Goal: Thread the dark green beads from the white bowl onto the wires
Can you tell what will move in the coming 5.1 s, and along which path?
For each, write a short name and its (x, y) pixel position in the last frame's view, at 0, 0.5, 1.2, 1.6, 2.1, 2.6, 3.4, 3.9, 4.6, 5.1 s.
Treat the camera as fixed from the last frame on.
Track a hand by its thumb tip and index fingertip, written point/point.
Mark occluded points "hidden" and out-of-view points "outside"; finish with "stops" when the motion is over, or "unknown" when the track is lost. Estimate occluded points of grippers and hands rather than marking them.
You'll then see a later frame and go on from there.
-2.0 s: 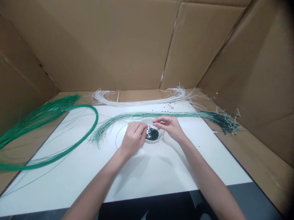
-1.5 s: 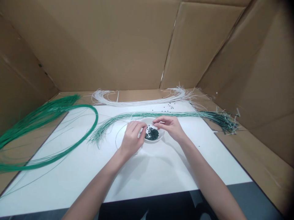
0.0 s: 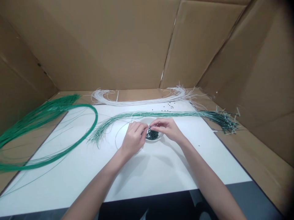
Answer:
right hand: (152, 128)/(150, 127) (155, 123)/(155, 121) (155, 122)/(154, 120) (155, 123)/(154, 121) (155, 123)/(153, 121) (154, 123)/(154, 123) (154, 123)/(154, 124) stops

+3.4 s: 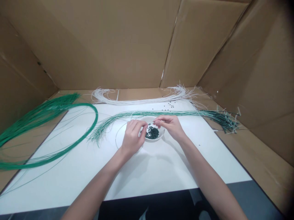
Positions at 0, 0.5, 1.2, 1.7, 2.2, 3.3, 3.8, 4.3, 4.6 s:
left hand: (146, 127)/(148, 127) (145, 127)/(147, 127) (146, 128)/(148, 127) (145, 127)/(147, 126) (145, 127)/(147, 127) (142, 124)/(143, 124) (142, 122)/(142, 123) (141, 127)/(142, 127) (141, 128)/(143, 128)
right hand: (155, 122)/(155, 123) (155, 122)/(154, 124) (153, 124)/(153, 125) (154, 123)/(153, 124) (154, 124)/(154, 123) (151, 134)/(146, 128) (153, 131)/(150, 134) (153, 125)/(149, 125) (154, 123)/(152, 122)

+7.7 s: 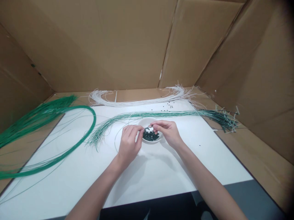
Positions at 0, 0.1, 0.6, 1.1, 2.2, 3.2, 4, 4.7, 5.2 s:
right hand: (153, 126)/(152, 125) (153, 127)/(151, 126) (153, 128)/(151, 126) (153, 128)/(150, 126) (153, 128)/(150, 127) (153, 127)/(151, 128) (153, 128)/(151, 128) (157, 124)/(154, 126) (148, 135)/(145, 126)

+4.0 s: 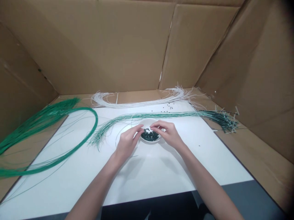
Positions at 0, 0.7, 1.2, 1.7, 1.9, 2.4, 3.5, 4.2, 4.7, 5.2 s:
left hand: (142, 133)/(144, 127) (141, 132)/(141, 129) (138, 130)/(141, 129) (138, 129)/(142, 128) (139, 129)/(142, 129) (141, 131)/(143, 130) stops
right hand: (152, 128)/(150, 129) (156, 124)/(153, 126) (148, 135)/(144, 127) (148, 135)/(147, 140) (151, 134)/(147, 137) (152, 128)/(149, 128) (151, 130)/(150, 130) (152, 129)/(149, 131) (151, 130)/(149, 130) (150, 132)/(149, 131)

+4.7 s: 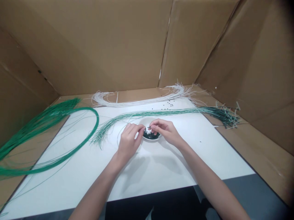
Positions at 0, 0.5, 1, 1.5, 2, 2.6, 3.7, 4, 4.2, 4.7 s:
right hand: (152, 127)/(150, 128) (151, 129)/(150, 129) (151, 128)/(149, 128) (152, 128)/(150, 128) (151, 129)/(148, 129) (154, 124)/(153, 121) (153, 127)/(153, 125) (153, 127)/(152, 125) (153, 128)/(151, 128) (153, 127)/(150, 127)

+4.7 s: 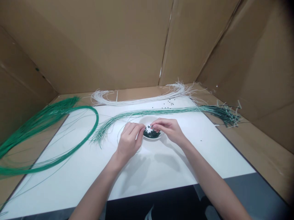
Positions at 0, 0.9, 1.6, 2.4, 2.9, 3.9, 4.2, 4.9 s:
right hand: (154, 126)/(151, 126) (155, 124)/(152, 125) (155, 124)/(152, 125) (152, 128)/(150, 128) (153, 137)/(145, 128) (153, 124)/(152, 125) (153, 123)/(151, 123) (151, 125)/(150, 125)

